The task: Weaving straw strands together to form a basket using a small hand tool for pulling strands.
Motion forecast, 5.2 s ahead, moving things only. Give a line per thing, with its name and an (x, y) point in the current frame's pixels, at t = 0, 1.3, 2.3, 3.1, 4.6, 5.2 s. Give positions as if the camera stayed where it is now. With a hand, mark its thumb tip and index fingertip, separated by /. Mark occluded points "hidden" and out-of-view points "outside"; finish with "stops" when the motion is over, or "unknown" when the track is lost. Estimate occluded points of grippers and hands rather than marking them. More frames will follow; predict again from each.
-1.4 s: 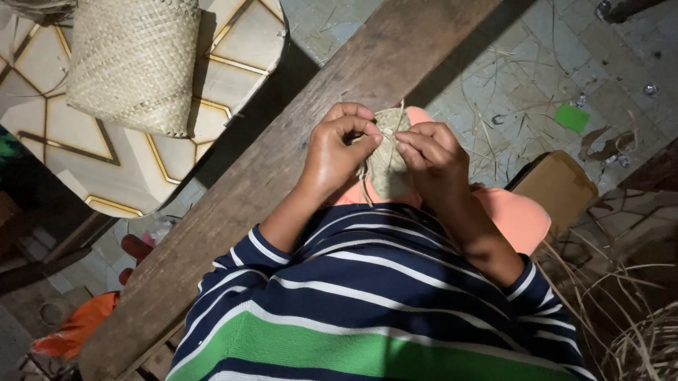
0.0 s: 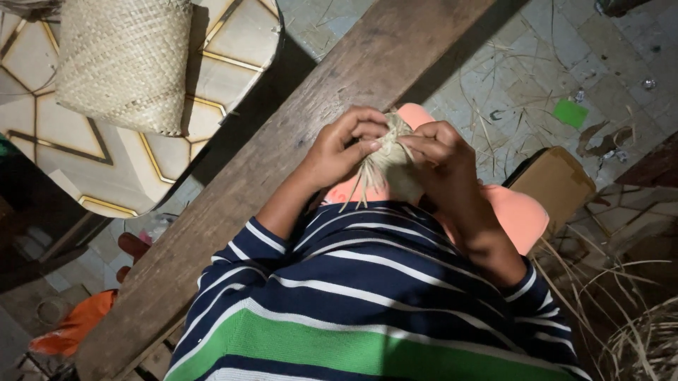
small woven straw basket with short strand ends: (390, 153) (396, 143) (392, 137) (386, 150) (400, 137) (417, 113)
lilac hand tool: hidden hidden hidden hidden (467, 112) (424, 86)
left hand: (380, 146)/(384, 117) (388, 141)/(377, 110) (387, 144)/(383, 123) (382, 145)/(385, 129) (388, 154)/(397, 127) (381, 137)/(383, 120)
right hand: (411, 148)/(399, 138) (416, 146)/(407, 133) (412, 146)/(403, 135) (406, 143)/(394, 139) (411, 127)/(417, 132) (403, 150)/(409, 152)

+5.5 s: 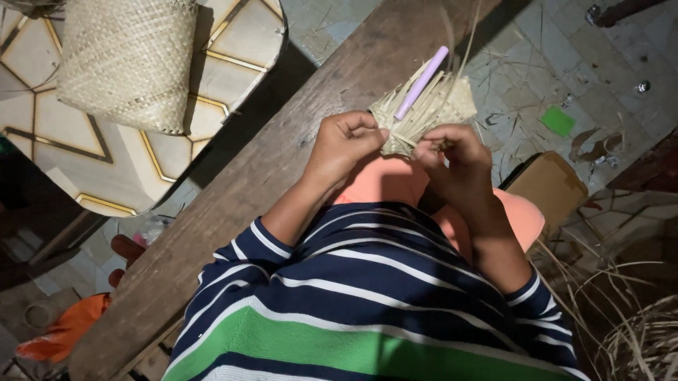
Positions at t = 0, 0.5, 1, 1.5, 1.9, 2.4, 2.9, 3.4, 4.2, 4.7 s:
small woven straw basket with short strand ends: (422, 112) (414, 122) (399, 157) (397, 150) (398, 154) (397, 151) stops
lilac hand tool: (422, 84) (426, 110) (429, 126) (431, 143) (426, 144) (417, 138) (413, 140) (408, 136) (413, 142) (421, 138)
left hand: (387, 136)/(385, 129) (383, 151)/(382, 153) (393, 135)/(393, 117) (369, 104)/(375, 74) (409, 141)/(412, 136) (397, 125)/(400, 119) (403, 136)/(405, 130) (392, 127)/(384, 113) (386, 140)/(389, 116) (398, 134)/(388, 120)
right hand: (417, 149)/(430, 133) (574, 107)/(602, 119) (412, 145)/(417, 134) (419, 135)/(421, 127) (416, 137)/(417, 129) (412, 133)/(409, 131) (409, 137)/(408, 134) (404, 136)/(406, 122) (405, 136)/(404, 127) (406, 127)/(401, 127)

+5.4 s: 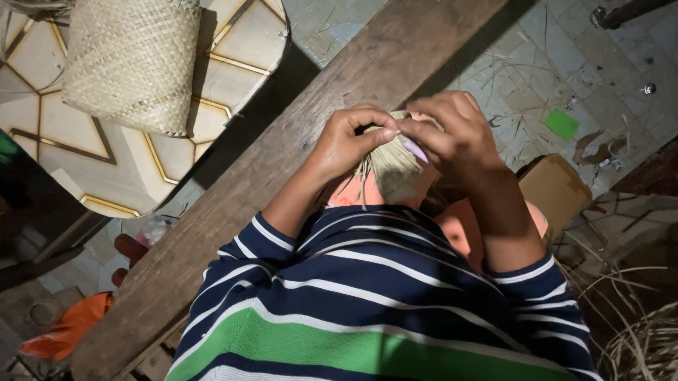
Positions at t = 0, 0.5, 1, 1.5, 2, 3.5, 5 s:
small woven straw basket with short strand ends: (393, 161) (393, 161) (393, 161) (387, 158) (394, 152) (387, 150) (379, 151)
lilac hand tool: (414, 149) (425, 160) (419, 161) (405, 158) hidden hidden (390, 144)
left hand: (396, 136)/(398, 128) (404, 144)/(403, 129) (400, 132)/(396, 124) (387, 120)/(386, 115) (394, 136)/(394, 132) (382, 134)/(380, 126) (370, 141)/(366, 128)
right hand: (410, 121)/(399, 126) (409, 135)/(410, 136) (413, 129)/(412, 127) (395, 168)/(403, 146) (406, 144)/(401, 127) (401, 147)/(397, 133) (399, 153)/(392, 135)

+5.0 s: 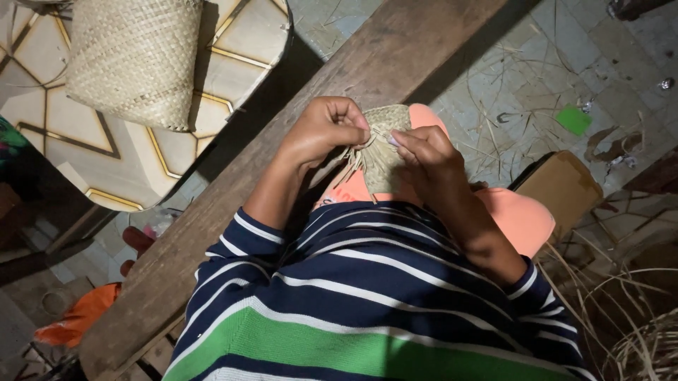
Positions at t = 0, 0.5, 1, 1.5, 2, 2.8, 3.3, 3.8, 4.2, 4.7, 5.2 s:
small woven straw basket with short strand ends: (381, 148) (383, 148) (391, 145) (401, 140) (400, 145) (401, 136) (429, 124) (439, 115) (441, 110) (432, 80) (437, 73)
lilac hand tool: (393, 141) (393, 139) hidden hidden hidden hidden (471, 144) (488, 142) (488, 152) (459, 148) (428, 143)
left hand: (372, 138)/(369, 125) (376, 132)/(372, 121) (387, 136)/(390, 110) (397, 141)/(397, 110) (386, 130)/(391, 109) (386, 138)/(379, 100) (407, 162)/(409, 161) (397, 147)/(411, 123) (389, 138)/(397, 110) (397, 119)/(395, 104) (407, 117)/(399, 106)
right hand: (401, 151)/(394, 132) (403, 146)/(396, 129) (399, 148)/(395, 134) (407, 147)/(401, 137) (424, 136)/(404, 130) (430, 135)/(416, 129) (429, 153)/(457, 95) (452, 141)/(475, 99) (436, 149)/(489, 106) (412, 166)/(417, 145) (411, 152)/(426, 132)

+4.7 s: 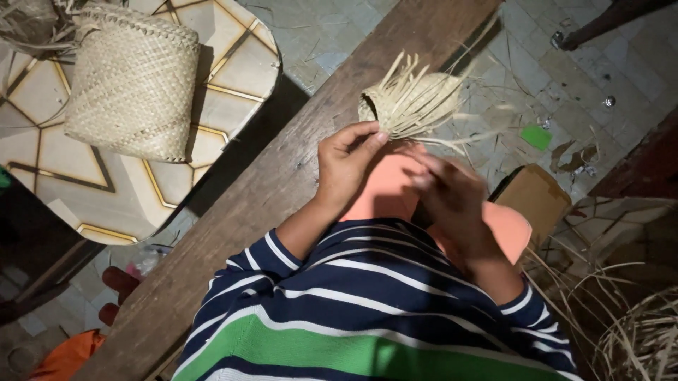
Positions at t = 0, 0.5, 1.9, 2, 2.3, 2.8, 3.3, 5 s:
small woven straw basket with short strand ends: (411, 103) (415, 96) (423, 112) (425, 114) (415, 121) (414, 119) (420, 142) outside
lilac hand tool: (439, 160) (412, 158) hidden hidden hidden hidden (468, 153) hidden
left hand: (383, 137)/(380, 124) (392, 135)/(384, 126) (395, 141)/(394, 133) (397, 145)/(397, 136) (398, 147)/(396, 138) (399, 154)/(400, 150) (390, 148)/(399, 144) unknown
right hand: (401, 177)/(403, 158) (398, 166)/(409, 148) (417, 149)/(432, 151) (417, 148)/(408, 144) (417, 143)/(414, 144) (464, 140)/(466, 133) (435, 170)/(437, 111) outside

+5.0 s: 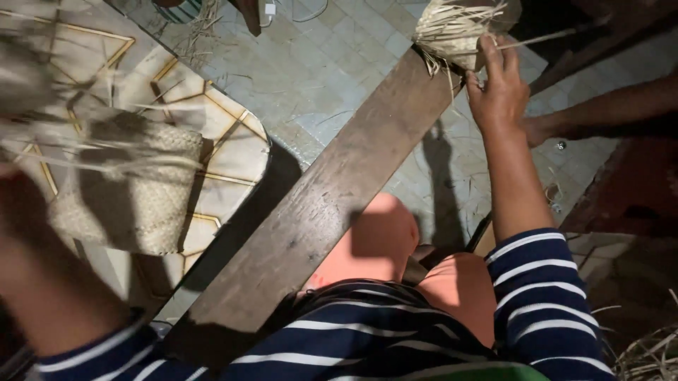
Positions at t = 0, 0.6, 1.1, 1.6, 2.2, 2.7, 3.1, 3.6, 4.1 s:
small woven straw basket with short strand ends: (458, 32) (465, 54) stops
lilac hand tool: hidden (511, 133) (466, 216) hidden hidden (509, 266) (528, 236) (514, 203) hidden
small woven straw basket with long loose strands: hidden (372, 168) (380, 187) (393, 199) (393, 206) (419, 209) (359, 139) (378, 120) (381, 105)
right hand: (472, 71)/(482, 38) (501, 117)/(535, 89) (448, 189)/(442, 187) (388, 222)/(400, 168) (381, 221)/(405, 183) (478, 232)/(478, 238) (525, 234)/(527, 224) (476, 246)/(515, 204) (479, 207)/(489, 200)

